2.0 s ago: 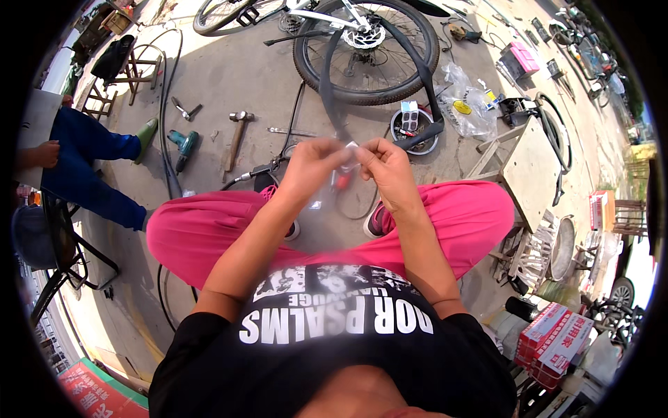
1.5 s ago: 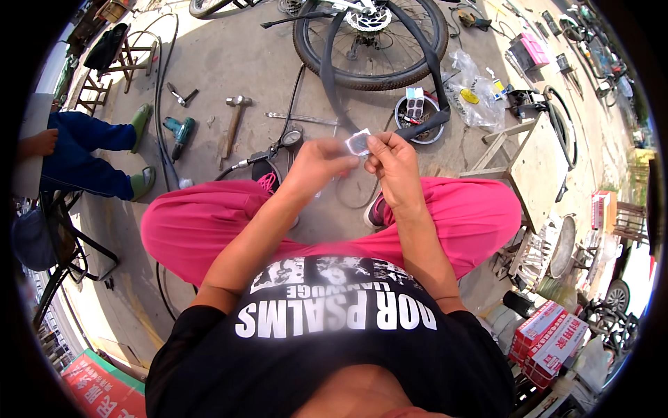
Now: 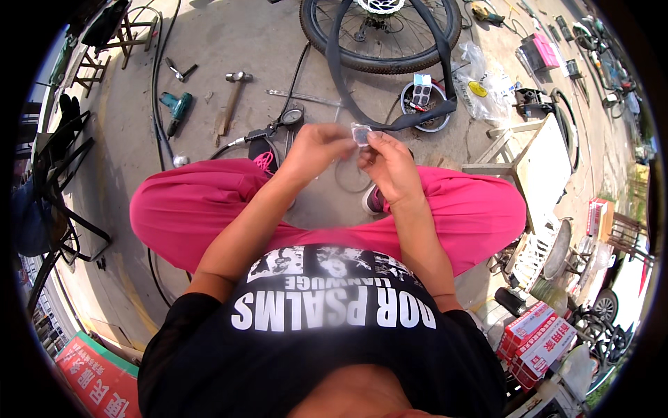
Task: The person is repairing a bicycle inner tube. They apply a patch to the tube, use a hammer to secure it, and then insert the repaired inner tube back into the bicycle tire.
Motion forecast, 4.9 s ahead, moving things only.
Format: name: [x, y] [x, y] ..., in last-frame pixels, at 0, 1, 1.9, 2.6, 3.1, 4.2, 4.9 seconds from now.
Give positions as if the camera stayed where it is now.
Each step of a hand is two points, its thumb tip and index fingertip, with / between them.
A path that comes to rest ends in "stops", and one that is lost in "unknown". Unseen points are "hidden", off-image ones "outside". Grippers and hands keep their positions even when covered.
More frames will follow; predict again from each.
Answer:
right hand: [372, 136]/[365, 135] [354, 149]/[363, 140] [365, 144]/[362, 141] [365, 150]/[361, 144] [370, 144]/[366, 141] stops

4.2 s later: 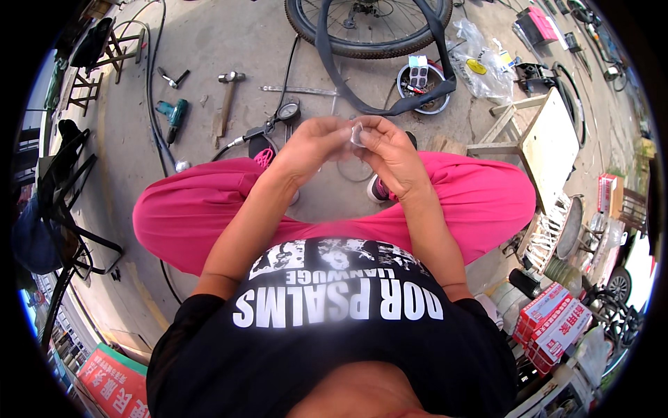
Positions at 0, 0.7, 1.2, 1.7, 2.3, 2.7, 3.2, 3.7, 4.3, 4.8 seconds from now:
small orange-backed tire patch: [357, 135] [357, 127] [359, 130] [361, 140] [366, 132] [363, 129] [354, 107] [357, 110] [365, 118] [376, 122]
left hand: [350, 128]/[353, 136] [352, 126]/[353, 127] [351, 131]/[352, 129] [351, 135]/[350, 138] [356, 128]/[354, 136] [359, 128]/[358, 130] [350, 108]/[351, 109] [344, 110]/[342, 113] [352, 117]/[351, 121] [346, 118]/[354, 119]
right hand: [363, 134]/[358, 121] [363, 133]/[365, 126] [368, 130]/[364, 128] [368, 134]/[367, 133] [380, 130]/[379, 126] [380, 128]/[374, 127] [414, 108]/[407, 104] [371, 125]/[370, 111] [373, 119]/[369, 116] [395, 124]/[388, 120]

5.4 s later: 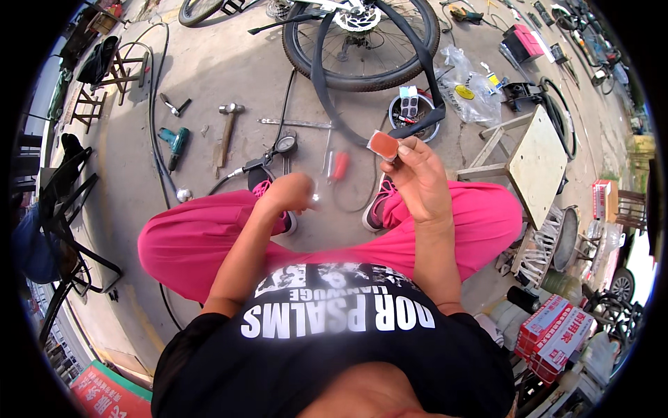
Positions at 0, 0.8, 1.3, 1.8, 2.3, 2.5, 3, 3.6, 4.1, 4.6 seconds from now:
small orange-backed tire patch: [383, 145] [349, 170] [351, 149] [366, 147] [526, 127] [461, 126] [430, 118] [440, 104] [429, 118] [433, 106]
black bicycle inner tube: [360, 141] [360, 141] [360, 141] [360, 141] [360, 141] [395, 128] [419, 115] [433, 85] [421, 95] [419, 106]
left hand: [319, 200]/[311, 202] [333, 159]/[341, 161] [333, 145]/[343, 146] [344, 147]/[352, 148] [376, 121]/[379, 127] [385, 131]/[377, 131] [397, 139]/[396, 143] [414, 125]/[421, 130] [403, 132]/[411, 131] [409, 134]/[417, 131]
right hand: [403, 149]/[398, 148] [369, 161]/[363, 161] [370, 154]/[358, 150] [385, 148]/[371, 145] [540, 132]/[531, 124] [471, 129]/[467, 127] [438, 121]/[435, 118] [451, 105]/[438, 98] [438, 117]/[432, 115] [442, 107]/[439, 107]

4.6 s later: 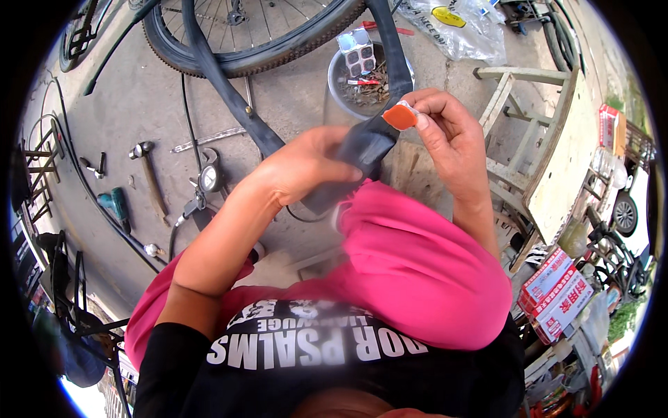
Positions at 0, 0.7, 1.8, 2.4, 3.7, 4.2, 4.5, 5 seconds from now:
small orange-backed tire patch: [400, 116] [387, 128] [382, 135] [375, 135] [354, 120] [319, 135] [249, 99] [114, 83]
black bicycle inner tube: [367, 143] [368, 149] [367, 151] [361, 149] [348, 122] [316, 135] [248, 103] [120, 86]
metal bowl of repair supplies: [368, 79] [368, 79] [368, 79] [368, 79] [368, 79] [368, 79] [370, 76] [444, 76]
left hand: [358, 175]/[375, 148] [360, 180]/[376, 151] [366, 172]/[382, 149] [366, 167]/[381, 148] [364, 149]/[363, 124] [321, 138]/[326, 135] [246, 104]/[261, 110] [101, 89]/[124, 79]
right hand: [419, 118]/[413, 115] [402, 131]/[395, 132] [397, 140]/[392, 139] [389, 140]/[386, 141] [354, 113]/[346, 122] [365, 103]/[358, 135] [372, 99]/[366, 105] [432, 89]/[424, 89]

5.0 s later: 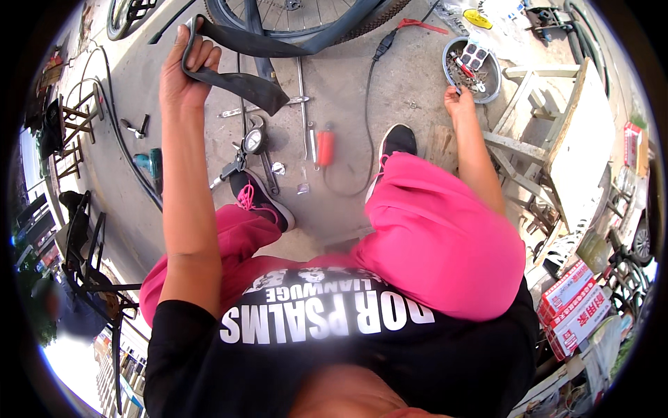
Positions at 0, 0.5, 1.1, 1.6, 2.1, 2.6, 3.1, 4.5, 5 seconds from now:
small orange-backed tire patch: [191, 25] [204, 43] [219, 63] [276, 62] [260, 74] [214, 66] [190, 69] [261, 88] [309, 109]
black bicycle inner tube: [196, 28] [228, 62] [223, 66] [273, 66] [258, 76] [217, 68] [195, 70] [263, 91] [308, 108]
red corded rotary tool: [325, 147] [325, 147] [326, 132] [471, 67] [468, 75] stops
wooden block: [440, 146] [440, 146] [440, 146] [440, 146] [451, 153] [466, 170] [336, 99] [339, 110] [343, 116]
left hand: [178, 28]/[200, 24] [204, 42]/[215, 42] [205, 62]/[223, 69] [268, 55]/[281, 66] [250, 68]/[265, 74] [206, 60]/[224, 61] [183, 63]/[201, 62] [262, 80]/[273, 82] [317, 108]/[319, 106]
right hand: [460, 83]/[453, 83] [380, 193]/[368, 190] [325, 145]/[319, 138] [467, 67]/[469, 58] [432, 164]/[468, 142] [459, 198]/[478, 166] [338, 127]/[346, 86] [356, 152]/[356, 104] [341, 98]/[306, 65]

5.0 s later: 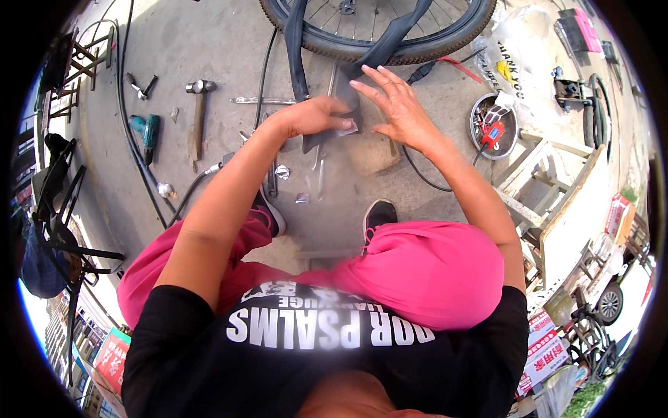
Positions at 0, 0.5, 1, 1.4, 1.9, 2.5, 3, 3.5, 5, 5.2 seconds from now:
small orange-backed tire patch: [347, 126] [361, 110] [359, 107] [359, 107] [360, 105] [360, 104] [358, 108] [358, 109] [365, 112] [365, 112]
black bicycle inner tube: [341, 123] [361, 112] [359, 109] [364, 111] [360, 105] [360, 104] [358, 106] [358, 108] stops
wooden-handled ball-peen hammer: [198, 114] [198, 114] [198, 114] [202, 104] [320, 114] [502, 177] [445, 167] [455, 149] [392, 133] [394, 133]
left hand: [351, 127]/[350, 124] [350, 110]/[342, 107] [249, 79]/[243, 79] [213, 107]/[212, 108] [340, 124]/[338, 122] [344, 93]/[345, 88] [350, 108]/[355, 100] [350, 116]/[365, 100] [350, 126]/[377, 93] [352, 123]/[381, 92]
right hand: [377, 123]/[358, 81] [384, 102]/[397, 94] [385, 130]/[364, 111] [389, 134]/[367, 113] [366, 128]/[365, 108] [496, 123]/[484, 125] [438, 148]/[441, 156] [448, 131]/[453, 139] [390, 127]/[400, 129] [390, 131]/[400, 129]

